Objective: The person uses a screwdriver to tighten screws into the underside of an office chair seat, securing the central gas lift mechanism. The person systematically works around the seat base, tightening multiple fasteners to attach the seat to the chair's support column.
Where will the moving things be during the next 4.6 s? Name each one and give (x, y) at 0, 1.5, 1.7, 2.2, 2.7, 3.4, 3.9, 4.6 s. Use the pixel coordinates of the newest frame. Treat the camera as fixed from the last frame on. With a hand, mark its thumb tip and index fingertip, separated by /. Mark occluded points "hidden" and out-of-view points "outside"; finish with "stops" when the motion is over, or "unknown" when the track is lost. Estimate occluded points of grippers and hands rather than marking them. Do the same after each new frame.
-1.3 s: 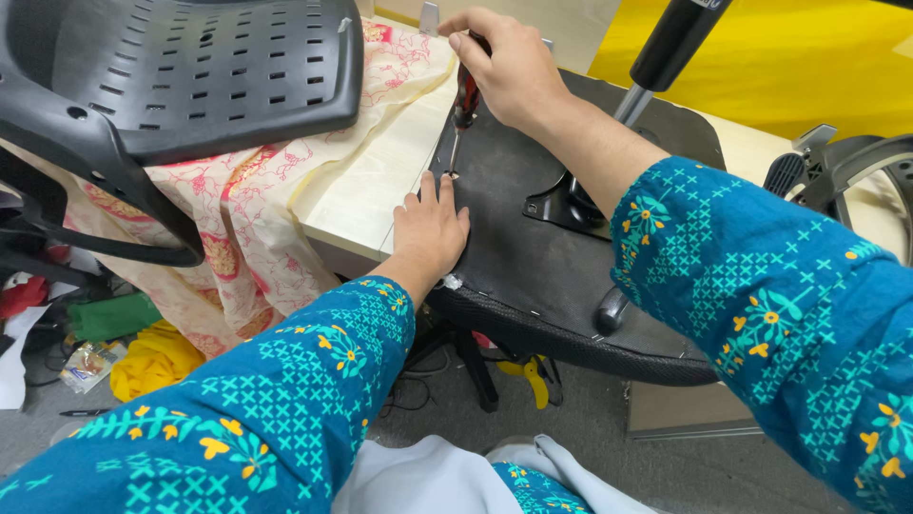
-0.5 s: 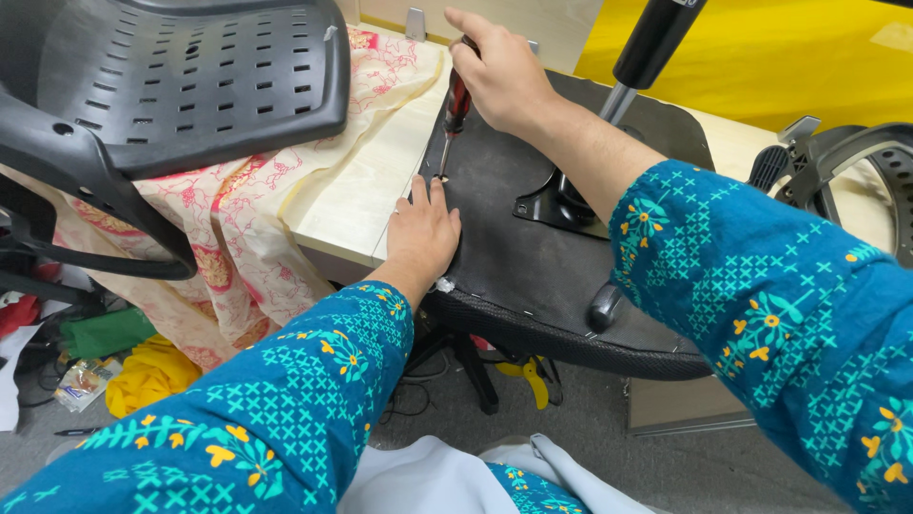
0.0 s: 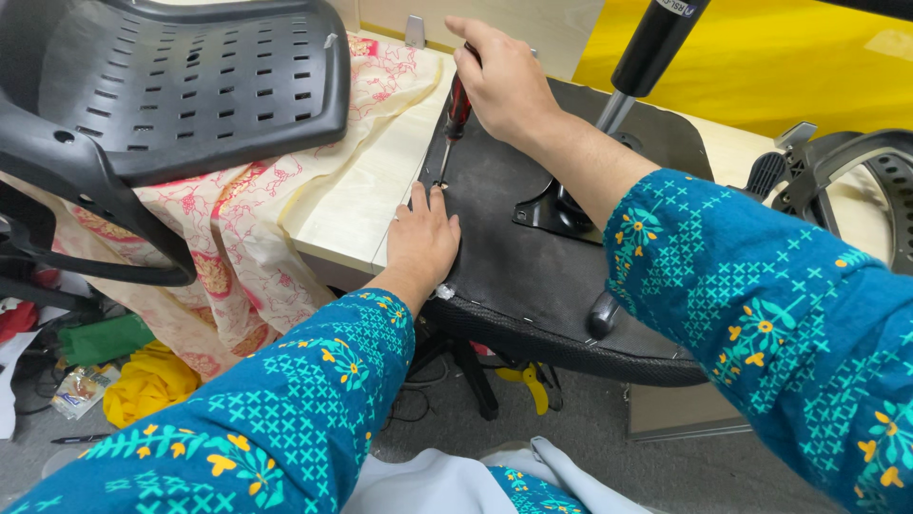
right hand: (466, 52)/(458, 24) (472, 52)/(463, 16) (468, 61)/(466, 28) (464, 55)/(461, 28) (464, 53)/(460, 12) (468, 82)/(467, 43) (468, 89)/(463, 47) (463, 66)/(462, 35)

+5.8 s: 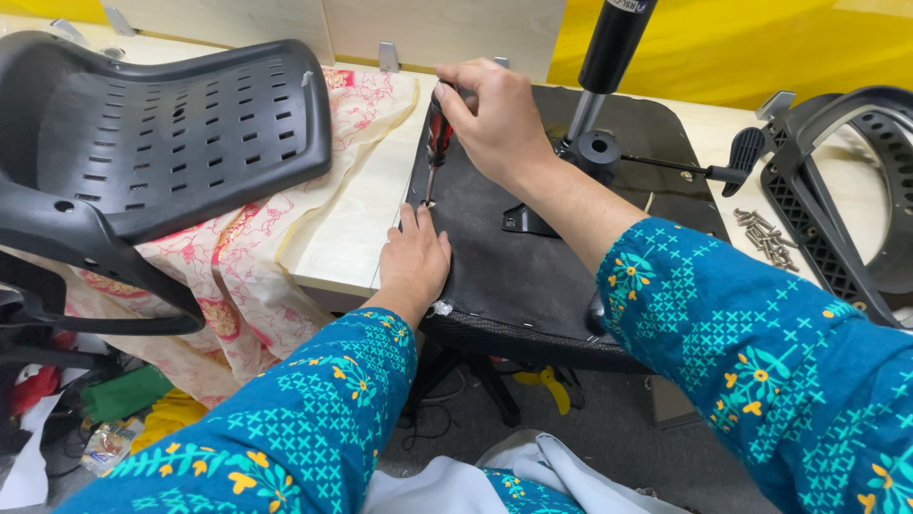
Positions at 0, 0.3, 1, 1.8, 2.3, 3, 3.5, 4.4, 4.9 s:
right hand: (437, 85)/(433, 65) (440, 90)/(431, 62) (424, 102)/(430, 87) (439, 97)/(434, 87) (458, 89)/(439, 64) (464, 91)/(436, 75) (440, 100)/(451, 96) (443, 103)/(432, 91) (437, 99)/(455, 96)

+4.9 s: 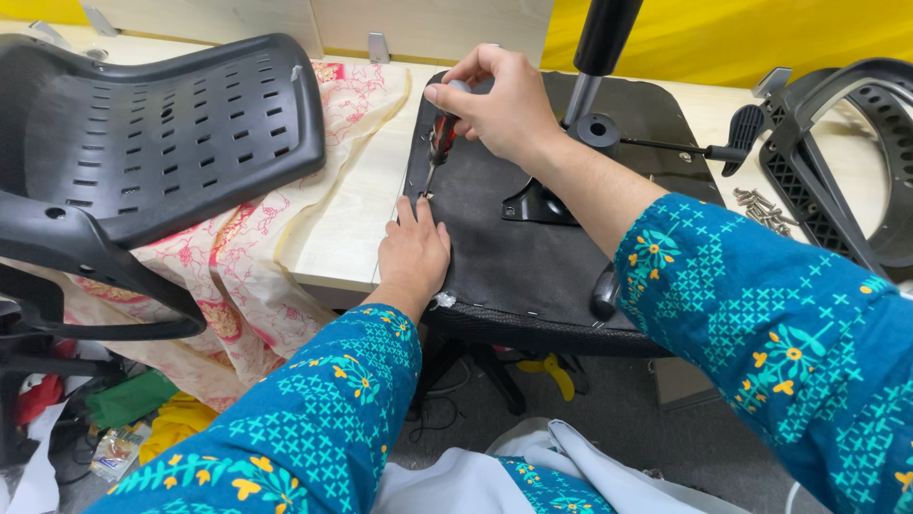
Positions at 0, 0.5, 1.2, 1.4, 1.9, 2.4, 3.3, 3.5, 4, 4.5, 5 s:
right hand: (433, 90)/(450, 87) (444, 79)/(434, 62) (450, 74)/(432, 67) (443, 80)/(433, 74) (434, 87)/(426, 88) (435, 88)/(424, 85) (427, 96)/(436, 94) (433, 89)/(437, 85) (434, 85)/(422, 73) (423, 98)/(450, 95) (435, 86)/(437, 85)

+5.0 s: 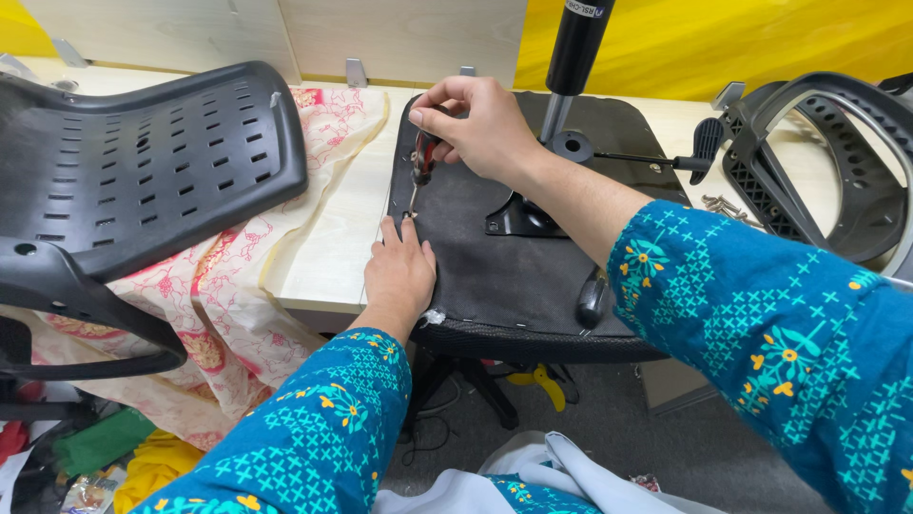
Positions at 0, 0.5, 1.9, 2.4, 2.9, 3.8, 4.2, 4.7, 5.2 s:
right hand: (418, 112)/(420, 111) (412, 112)/(408, 102) (418, 135)/(414, 116) (417, 132)/(419, 122) (412, 133)/(414, 124) (425, 123)/(411, 103) (420, 116)/(409, 108) (407, 119)/(418, 116) (428, 112)/(409, 105)

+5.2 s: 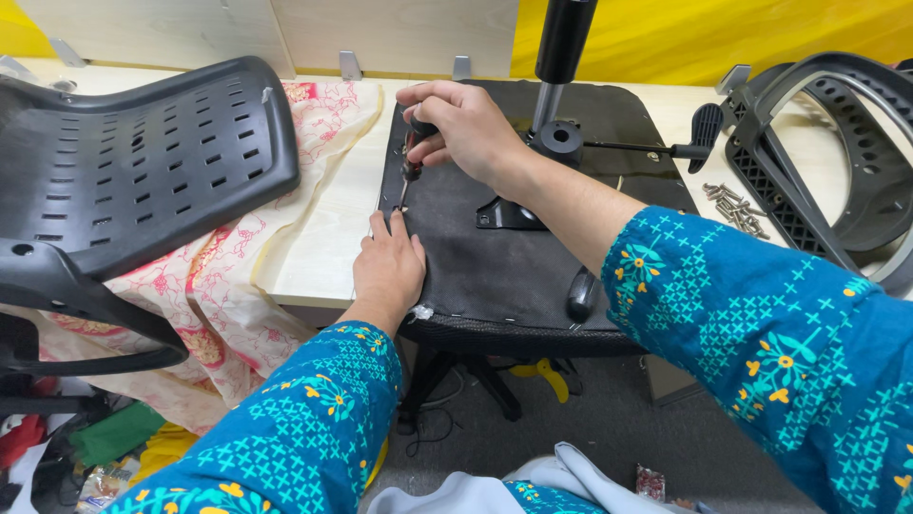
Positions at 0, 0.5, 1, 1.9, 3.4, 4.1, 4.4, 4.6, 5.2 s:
red and black screwdriver: (414, 154) (416, 157) (415, 170) (426, 162) (438, 169) (424, 167) (427, 167) (421, 162) (421, 158)
right hand: (419, 107)/(401, 100) (410, 120)/(401, 113) (408, 141)/(398, 134) (443, 123)/(426, 113) (448, 135)/(432, 136) (424, 142)/(426, 128) (429, 133)/(429, 124) (430, 123)/(420, 113) (418, 121)/(415, 116)

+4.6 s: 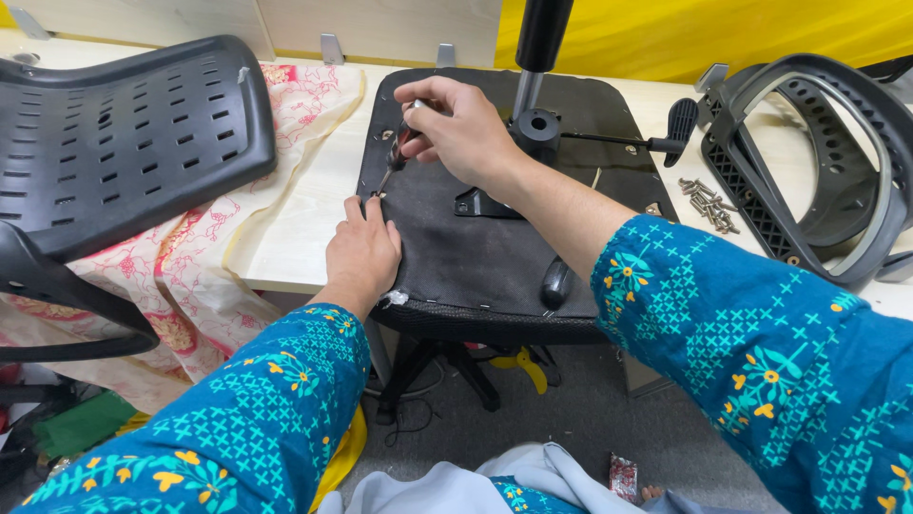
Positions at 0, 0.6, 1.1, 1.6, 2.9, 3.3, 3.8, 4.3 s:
red and black screwdriver: (401, 147) (401, 143) (389, 140) (397, 146) (374, 132) (371, 122) (378, 124) (383, 125)
right hand: (410, 107)/(400, 96) (398, 104)/(396, 99) (380, 104)/(373, 99) (388, 107)/(384, 110) (358, 90)/(356, 90) (367, 68)/(347, 69) (360, 65)/(371, 70) (388, 72)/(364, 71)

